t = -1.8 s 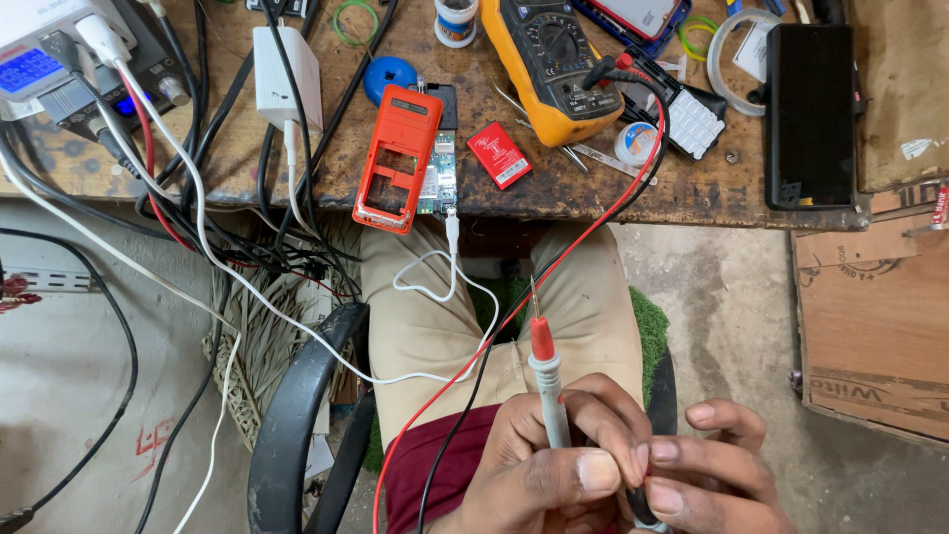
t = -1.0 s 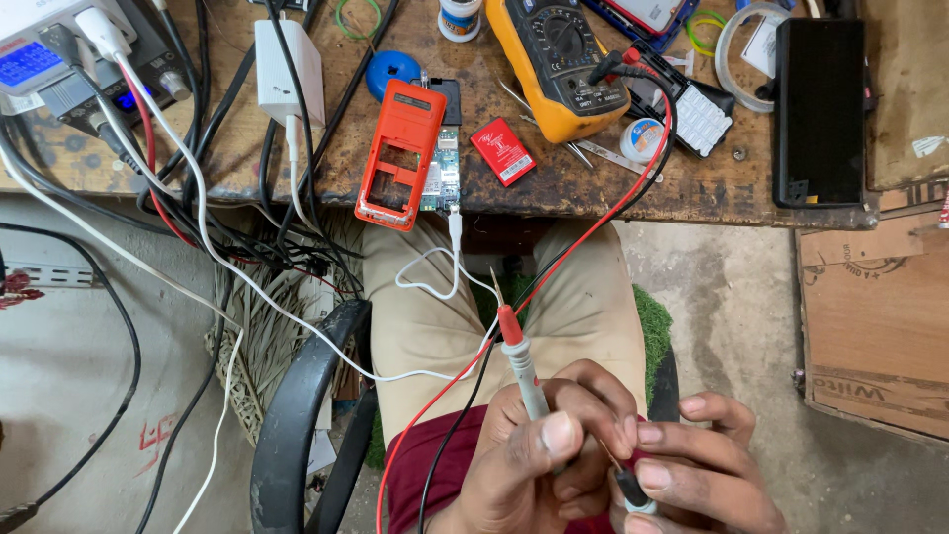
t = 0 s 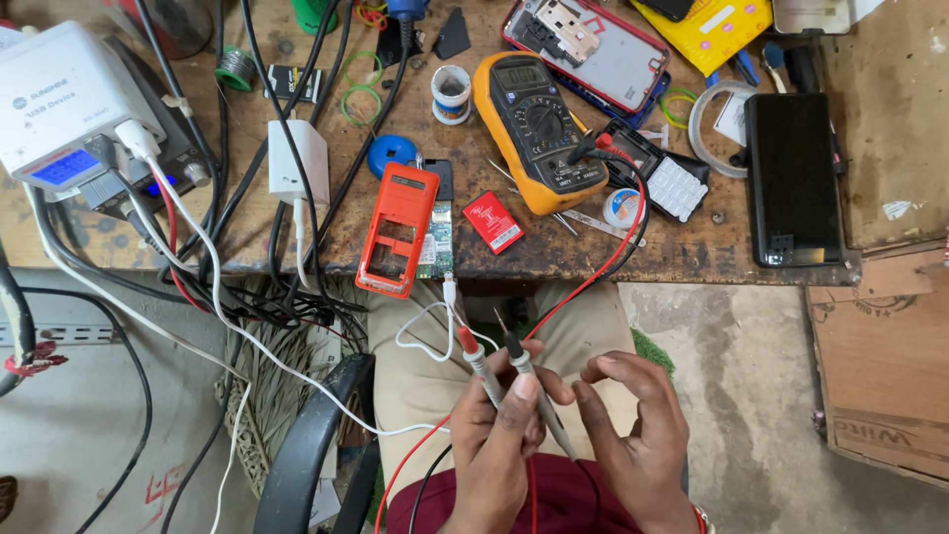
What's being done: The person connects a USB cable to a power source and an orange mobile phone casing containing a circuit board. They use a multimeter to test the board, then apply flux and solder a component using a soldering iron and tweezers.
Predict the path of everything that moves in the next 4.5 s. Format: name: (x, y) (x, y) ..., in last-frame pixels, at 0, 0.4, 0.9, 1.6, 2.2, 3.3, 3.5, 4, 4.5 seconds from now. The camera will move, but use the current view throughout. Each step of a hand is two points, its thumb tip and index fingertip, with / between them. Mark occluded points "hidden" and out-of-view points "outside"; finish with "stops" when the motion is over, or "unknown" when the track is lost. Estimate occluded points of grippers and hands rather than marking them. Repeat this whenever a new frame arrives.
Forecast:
red-tipped multimeter probe: (486, 377) (499, 386) (555, 331) hidden hidden hidden hidden hidden hidden
black-tipped multimeter probe: (540, 398) (529, 398) (603, 365) hidden hidden hidden hidden hidden hidden
yellow multimeter: (540, 131) (540, 131) (540, 131) (540, 131) (540, 131) (842, 65) (832, 89) (804, 104) (804, 104)
white USB cable: (329, 395) (329, 395) (329, 395) (329, 395) (329, 395) (329, 395) (329, 395) (329, 395) (304, 385)
left hand: (526, 384)/(536, 350) (528, 382)/(542, 354) (582, 407)/(564, 336) (649, 513)/(672, 482) (625, 501)/(642, 467) (606, 510)/(612, 469) (607, 511)/(611, 468) (541, 448)/(538, 422) (435, 287)/(439, 256)
right hand: (581, 392)/(608, 362) (599, 391)/(604, 366) (621, 393)/(608, 366) unknown

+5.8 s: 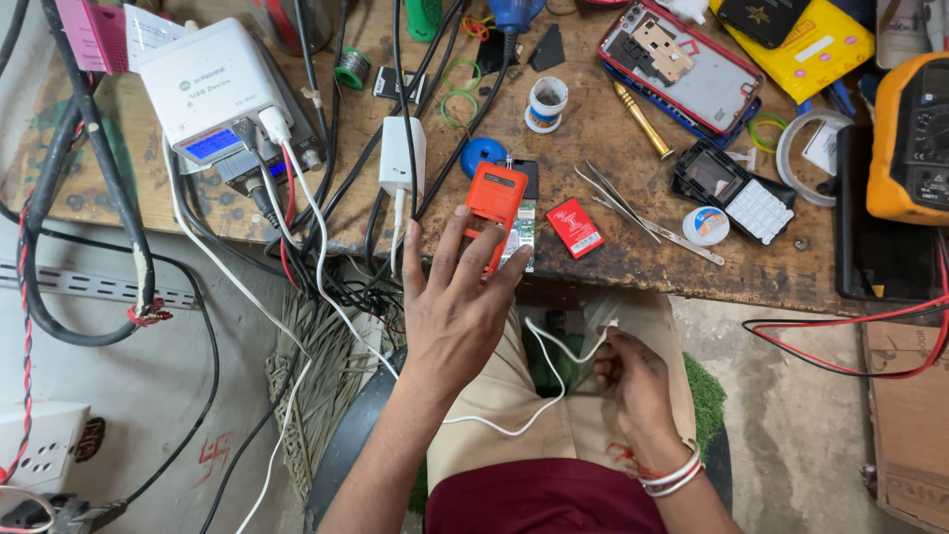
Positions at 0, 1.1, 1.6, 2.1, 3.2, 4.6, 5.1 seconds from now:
right hand: (611, 338)/(596, 331) (600, 374)/(602, 353) (598, 375)/(599, 357) (598, 372)/(599, 354) (599, 371)/(599, 353) (601, 371)/(602, 356) (595, 361)/(598, 344)

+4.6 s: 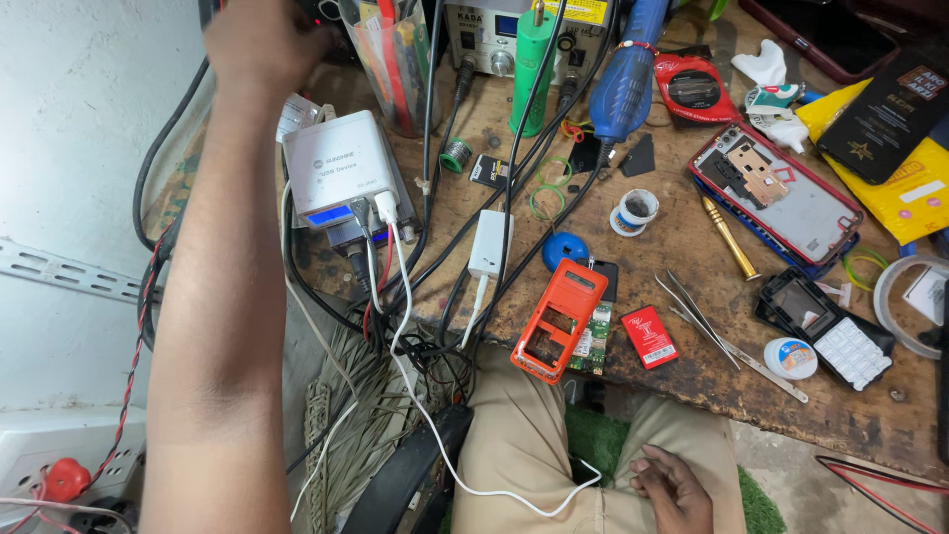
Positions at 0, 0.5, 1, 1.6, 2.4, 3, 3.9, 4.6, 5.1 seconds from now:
hot air soldering handpiece: hidden outside outside (409, 373) (572, 374) (596, 365) stops
curved metal tweezers: (698, 320) (698, 320) (698, 320) (698, 320) (698, 320) (698, 320) (704, 318) (742, 330) (769, 354)
left hand: (321, 20)/(293, 19) outside outside (419, 406)/(389, 383) (594, 371)/(576, 369) (608, 361)/(596, 343) (614, 352)/(591, 324) stops
right hand: (645, 465)/(646, 448) (639, 452)/(644, 434) (642, 453)/(645, 440) (631, 476)/(631, 453) (632, 359)/(607, 341) (673, 368)/(655, 344) (713, 316)/(729, 307) (753, 335)/(766, 323) (776, 357)/(796, 331)

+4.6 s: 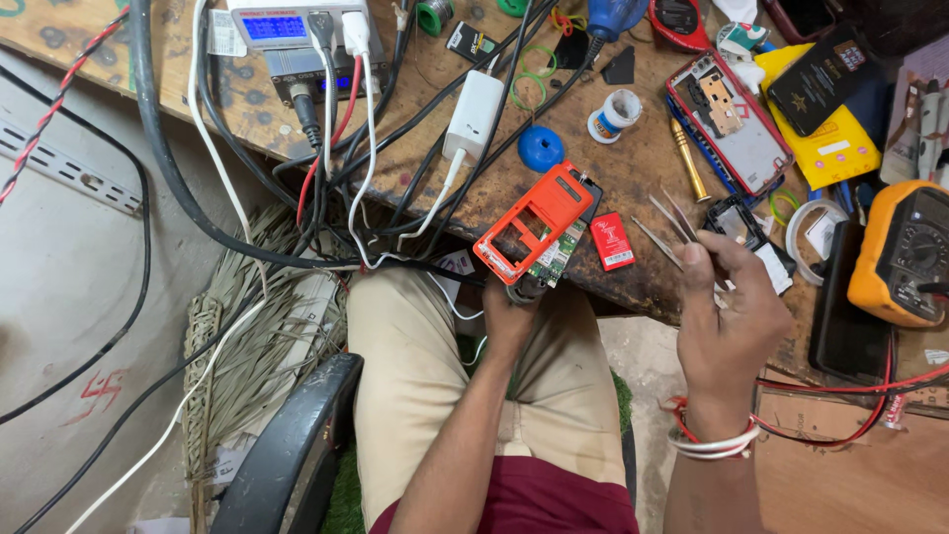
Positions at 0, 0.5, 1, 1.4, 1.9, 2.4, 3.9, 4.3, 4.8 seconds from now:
hot air soldering handpiece: (526, 289) (523, 289) (506, 315) (463, 389) (433, 384) stops
curved metal tweezers: (694, 240) (727, 251) (678, 58) (649, 365) (618, 370) (635, 390) (633, 422) (642, 412) (637, 426)
small white flux jar: (614, 117) (614, 117) (617, 113) (555, 369) (511, 366) stops
left hand: (546, 279)/(527, 253) (540, 284)/(523, 258) (535, 294)/(519, 301) (527, 394)/(526, 333) (507, 386)/(508, 347) (500, 378)/(502, 344) stops
right hand: (692, 253)/(703, 244) (721, 263)/(738, 243) (604, 115)/(676, 82) (561, 378)/(622, 372) (631, 373)/(600, 380) (631, 400)/(619, 361) (649, 406)/(642, 374) (642, 421)/(647, 381) (631, 424)/(635, 379)

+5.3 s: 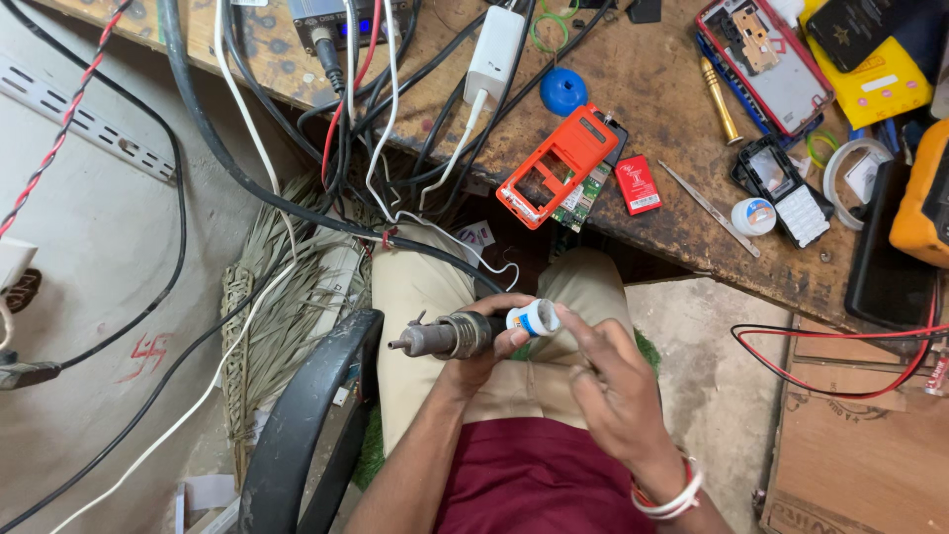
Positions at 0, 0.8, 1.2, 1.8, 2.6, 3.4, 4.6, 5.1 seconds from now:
hot air soldering handpiece: (463, 335) (494, 323) (548, 268) (542, 261) (553, 249) stops
curved metal tweezers: (581, 350) (708, 281) (727, 256) (752, 222) (672, 221) (657, 253) (645, 256) (647, 256)
small white flux jar: (532, 319) (662, 233) (693, 65) stops
left hand: (525, 335)/(528, 302) (558, 314)/(541, 293) (576, 258)/(555, 256) (566, 254)/(553, 225) (575, 247)/(563, 226) stops
right hand: (585, 370)/(570, 309) (649, 254)/(683, 218) (698, 75)/(756, 13) (716, 216)/(729, 199) (662, 227)/(673, 205) (655, 263)/(667, 241) (646, 264)/(657, 248) (645, 263)/(657, 248)

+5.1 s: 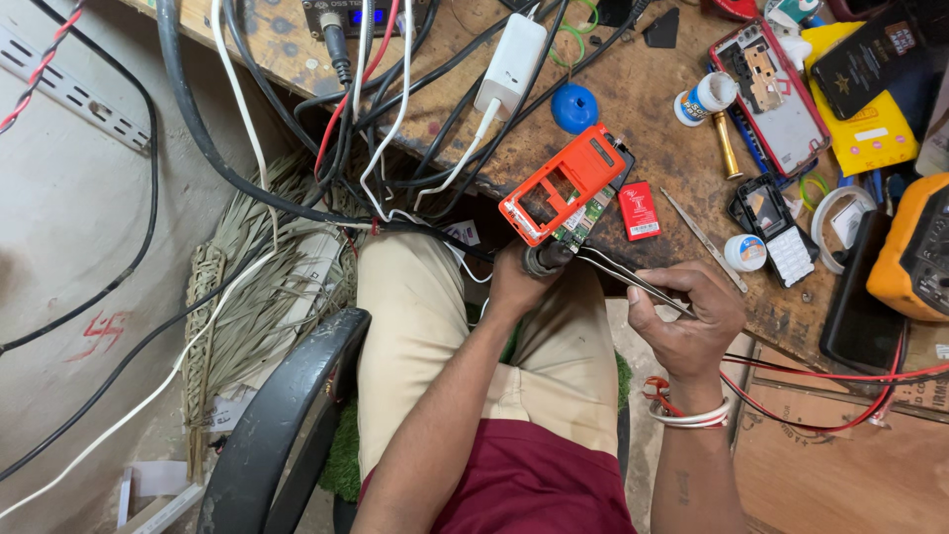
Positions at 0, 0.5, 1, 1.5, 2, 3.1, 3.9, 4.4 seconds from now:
hot air soldering handpiece: (546, 258) (544, 260) (524, 267) (498, 269) (467, 269) (487, 272) (494, 271) (498, 271)
curved metal tweezers: (638, 280) (636, 283) (626, 293) (608, 293) (607, 296) (608, 294) (475, 299) (612, 288)
left hand: (565, 262)/(551, 238) (565, 263)/(552, 238) (548, 272)/(540, 245) (532, 274)/(520, 255) (510, 264)/(503, 245) (521, 269)/(510, 261) (546, 319)/(542, 300) (533, 272)/(521, 253)
right hand: (635, 288)/(649, 274) (633, 288)/(648, 276) (625, 295)/(642, 285) (608, 300)/(627, 291) (606, 305)/(626, 296) (607, 302)/(626, 292) (491, 313)/(517, 300) (613, 294)/(630, 283)

